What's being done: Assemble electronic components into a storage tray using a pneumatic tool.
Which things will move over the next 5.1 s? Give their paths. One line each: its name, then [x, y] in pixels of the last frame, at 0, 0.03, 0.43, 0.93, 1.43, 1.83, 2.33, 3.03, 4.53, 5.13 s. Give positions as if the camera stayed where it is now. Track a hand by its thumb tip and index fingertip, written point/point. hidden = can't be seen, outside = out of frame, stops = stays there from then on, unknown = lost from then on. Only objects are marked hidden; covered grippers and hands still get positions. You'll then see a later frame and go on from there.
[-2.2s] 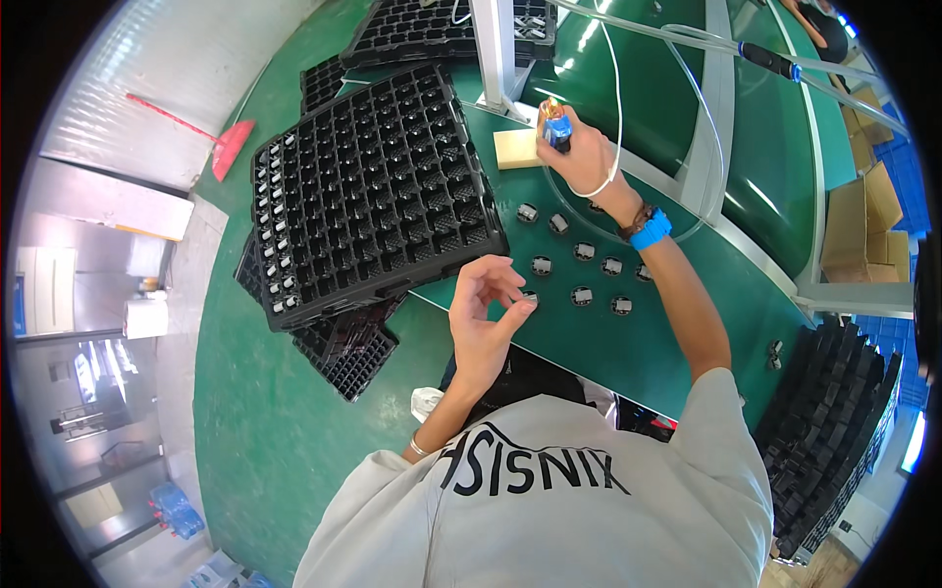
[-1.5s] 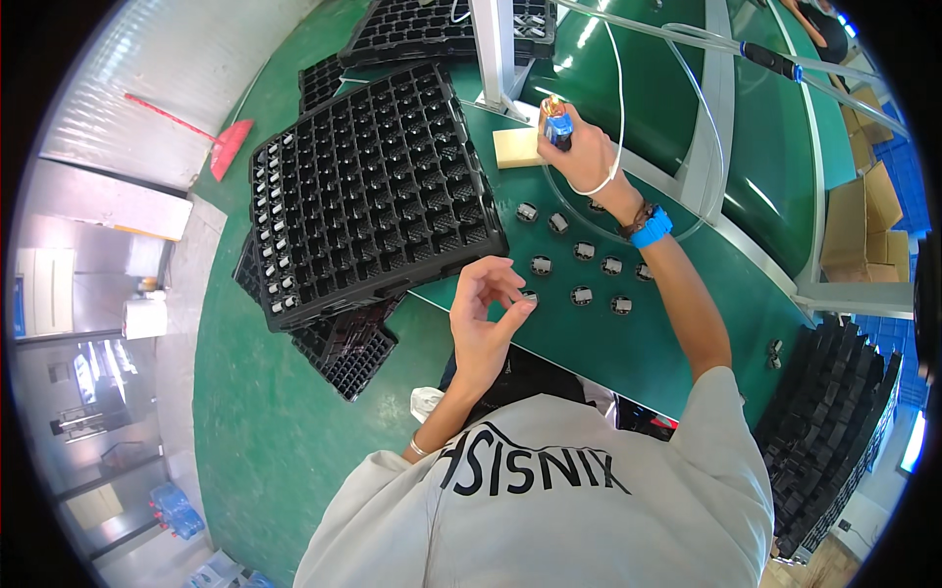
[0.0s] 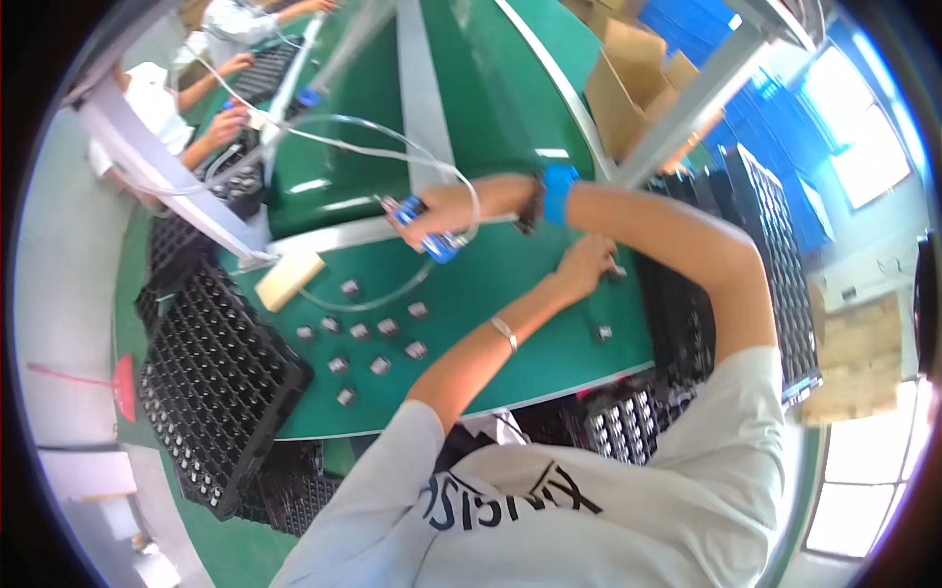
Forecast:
blue and copper pneumatic tool: [417, 228] [419, 230] [374, 238] [292, 315] [312, 330] [315, 339] [315, 244] [305, 243] [371, 201] [348, 261]
small gray plug component: [609, 268] [607, 265] [359, 381] [158, 434] [177, 437] [167, 450] hidden hidden hidden hidden
small gray plug component: [603, 332] [603, 332] hidden hidden hidden hidden hidden hidden [611, 335] [370, 392]
left hand: [609, 267]/[611, 254] [606, 267]/[610, 250] [405, 349]/[421, 331] [297, 382]/[274, 352] [324, 386]/[294, 363] [335, 394]/[295, 371] [342, 390]/[276, 365] [344, 400]/[306, 377] [610, 349]/[612, 331] [365, 402]/[362, 368]
right hand: [406, 244]/[412, 243] [410, 244]/[415, 243] [369, 219]/[355, 223] [279, 295]/[270, 305] [296, 318]/[295, 324] [307, 340]/[290, 325] [307, 252]/[301, 237] [296, 261]/[296, 242] [349, 202]/[350, 214] [342, 243]/[328, 251]

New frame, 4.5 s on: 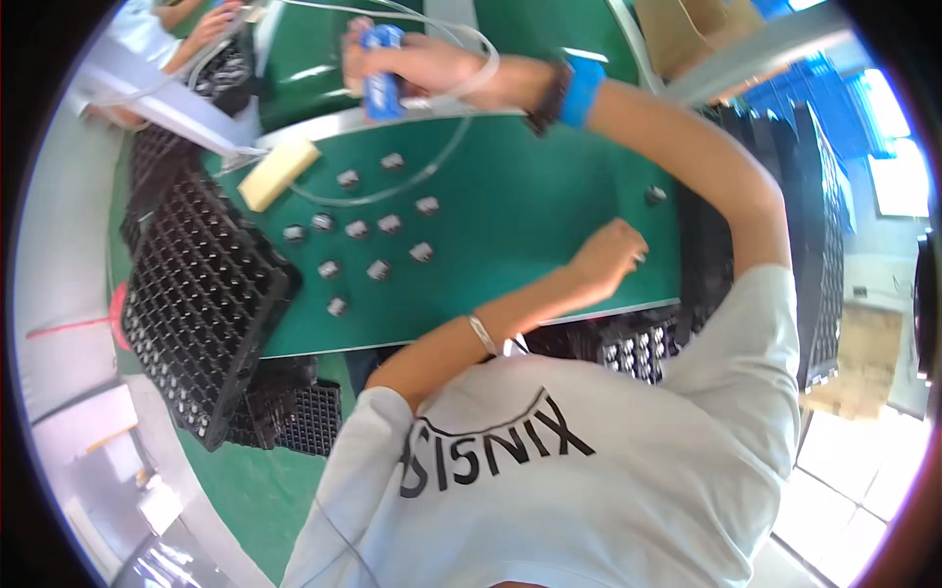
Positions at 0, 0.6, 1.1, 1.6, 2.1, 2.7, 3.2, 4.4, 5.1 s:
blue and copper pneumatic tool: [378, 71] [343, 136] [295, 186] [285, 200] [298, 224] [299, 133] [299, 132] [295, 128] [293, 136]
small gray plug component: [637, 257] [355, 298] [286, 286] [294, 257] [312, 280] hidden hidden hidden hidden
left hand: [636, 273]/[641, 254] [357, 307]/[356, 266] [280, 304]/[268, 259] [303, 278]/[274, 248] [334, 297]/[269, 257] [327, 301]/[283, 279] [328, 299]/[301, 283] outside [433, 413]/[442, 410]
right hand: [350, 71]/[352, 86] [336, 113]/[320, 127] [286, 152]/[277, 186] [266, 176]/[265, 190] [278, 208]/[277, 227] [290, 145]/[288, 122] [292, 151]/[292, 128] [288, 151]/[291, 126] [286, 157]/[285, 126]

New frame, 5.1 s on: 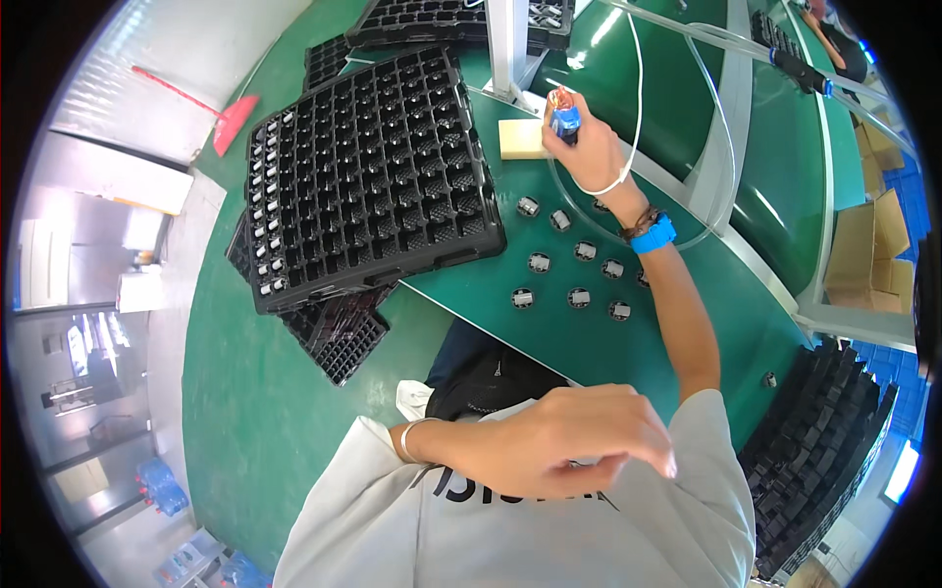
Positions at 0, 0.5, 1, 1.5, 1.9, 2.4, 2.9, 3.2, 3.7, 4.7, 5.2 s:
blue and copper pneumatic tool: [564, 116] [575, 115] [709, 154] [724, 164] [722, 180] [675, 185] [640, 219] [642, 233] [628, 234] [565, 120] [560, 124]
small gray plug component: hidden [546, 132] [639, 304] [651, 337] stops
small gray plug component: [768, 379] [768, 379] [768, 379] [768, 379] [764, 384] [589, 323] [594, 266] [598, 273] [595, 270] hidden hidden
left hand: [624, 468]/[664, 477] [568, 282]/[574, 253] [644, 316]/[653, 292] [702, 372]/[727, 352] [758, 387]/[766, 383] [581, 311]/[596, 297] [587, 282]/[594, 236] [586, 285]/[592, 241] [587, 283]/[586, 226] [543, 302]/[529, 249] [538, 304]/[521, 257]
right hand: [546, 128]/[561, 101] [567, 122]/[565, 101] [715, 153]/[684, 132] [734, 174]/[716, 172] [726, 175]/[720, 159] [698, 169]/[670, 168] [664, 194]/[608, 178] [664, 214]/[615, 196] [638, 218]/[599, 211] [551, 138]/[564, 104] [540, 157]/[565, 98]

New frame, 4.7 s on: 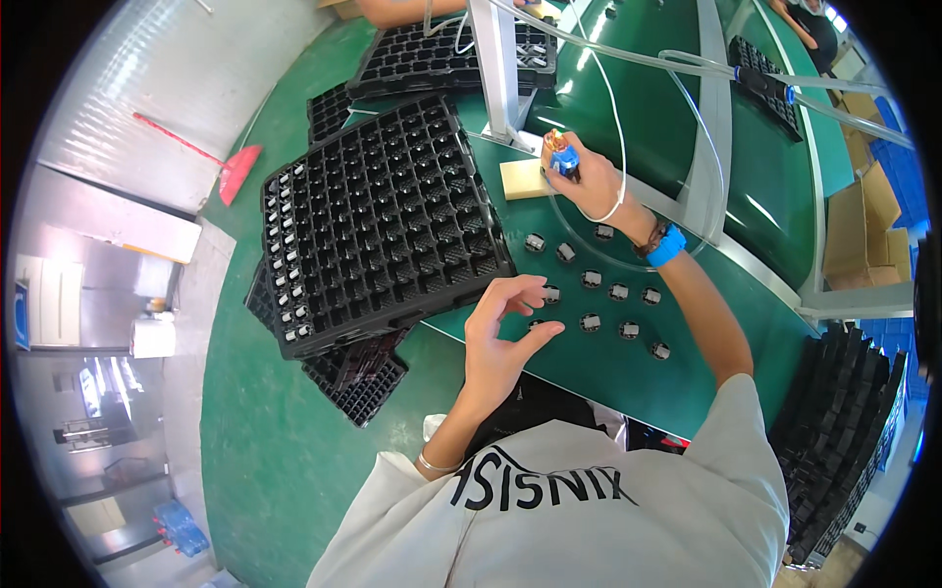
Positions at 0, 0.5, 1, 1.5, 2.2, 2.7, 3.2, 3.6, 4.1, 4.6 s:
blue and copper pneumatic tool: [561, 156] [558, 160] [560, 156] [559, 163] [626, 100] [642, 100] [698, 311] [688, 297] stops
black tray of plug components: [764, 85] [764, 85] [764, 85] [764, 85] [764, 85] [764, 85] [764, 85] [764, 85] [781, 143] [793, 211]
left hand: [557, 330]/[540, 282] [553, 332]/[534, 290] [551, 334]/[538, 292] [556, 335]/[543, 295] [548, 336]/[538, 302] [536, 339]/[528, 308] [535, 335]/[533, 311] [511, 337]/[509, 319] [613, 339]/[621, 331] [731, 175]/[761, 207]
right hand: [549, 175]/[558, 141] [542, 194]/[559, 136] [551, 180]/[562, 134] [551, 202]/[556, 141] [601, 108]/[613, 97] [633, 101]/[641, 94] [690, 295]/[687, 288] [810, 193]/[802, 202] [781, 172]/[793, 180] [799, 260]/[798, 255]

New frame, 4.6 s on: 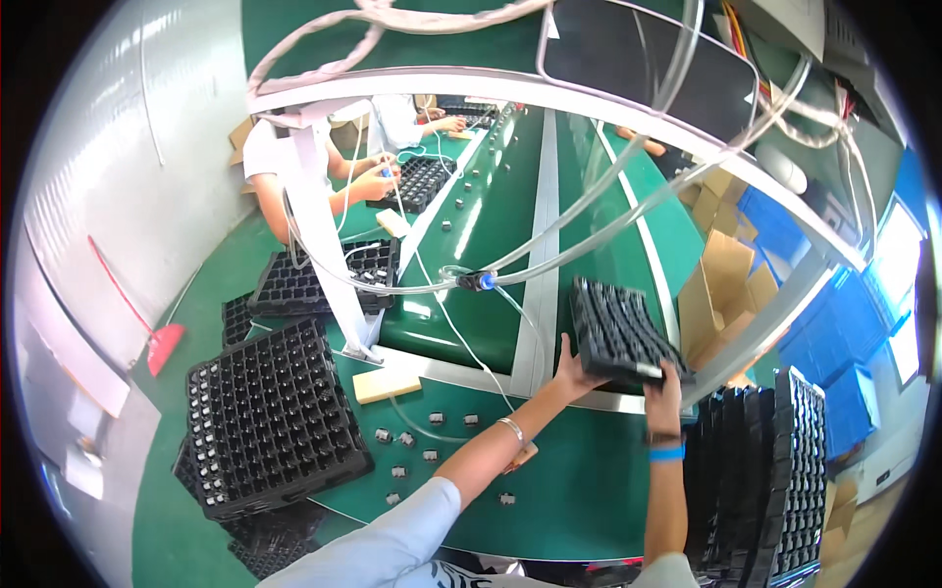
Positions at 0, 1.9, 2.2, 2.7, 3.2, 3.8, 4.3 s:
black tray of plug components: [624, 335] [306, 400] [303, 391] stops
stack of black component trays: [795, 478] [795, 478] [792, 484] [799, 484] [797, 486] [793, 495] [745, 477]
left hand: [565, 332]/[605, 344] [264, 364]/[246, 341] [528, 453]/[536, 418] [797, 484]/[749, 436] [796, 487]/[761, 447] [793, 488]/[767, 429] [732, 492]/[694, 408]
right hand: [657, 368]/[656, 364] [646, 575]/[642, 555] [834, 478]/[834, 470] [821, 468]/[813, 471] [821, 480]/[806, 486] [800, 539]/[816, 500] [809, 480]/[785, 473]

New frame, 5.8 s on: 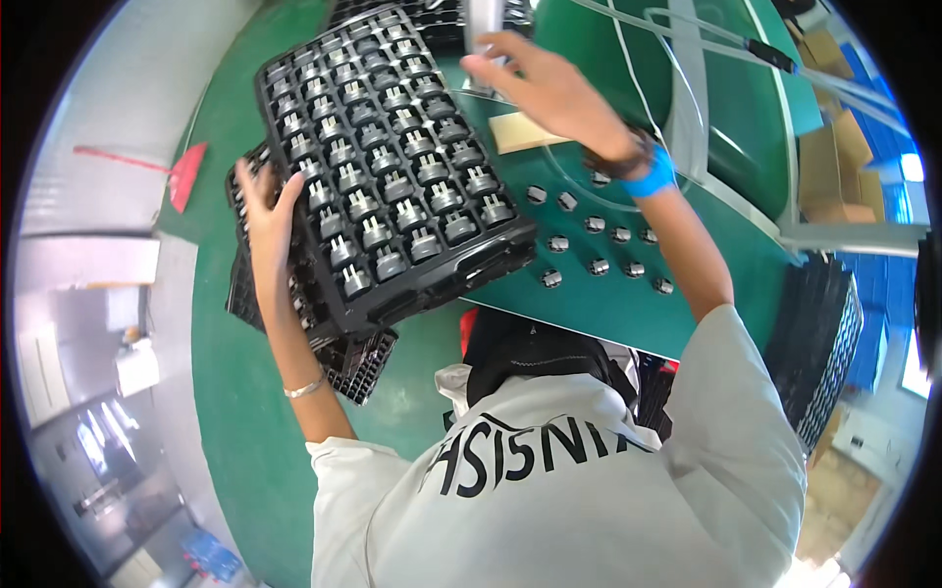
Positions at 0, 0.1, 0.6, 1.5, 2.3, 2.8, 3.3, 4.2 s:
small gray plug component: [664, 285] [664, 285] [632, 272] hidden hidden hidden hidden hidden
handful of gray plug components: hidden hidden [563, 259] [632, 301] [637, 329] [678, 393] [656, 386] [670, 414]
left hand: [294, 172]/[258, 158] [288, 176]/[224, 163] [594, 291]/[603, 249] [637, 305]/[646, 289] [641, 337]/[648, 320] [681, 404]/[691, 388] [680, 364]/[674, 386] [689, 402]/[689, 407]
right hand: [490, 74]/[502, 56] [616, 102]/[611, 85] [625, 286]/[637, 262] [702, 434]/[691, 449] [693, 452]/[696, 461] [694, 406]/[696, 385] [690, 464]/[687, 469] [694, 462]/[694, 471]

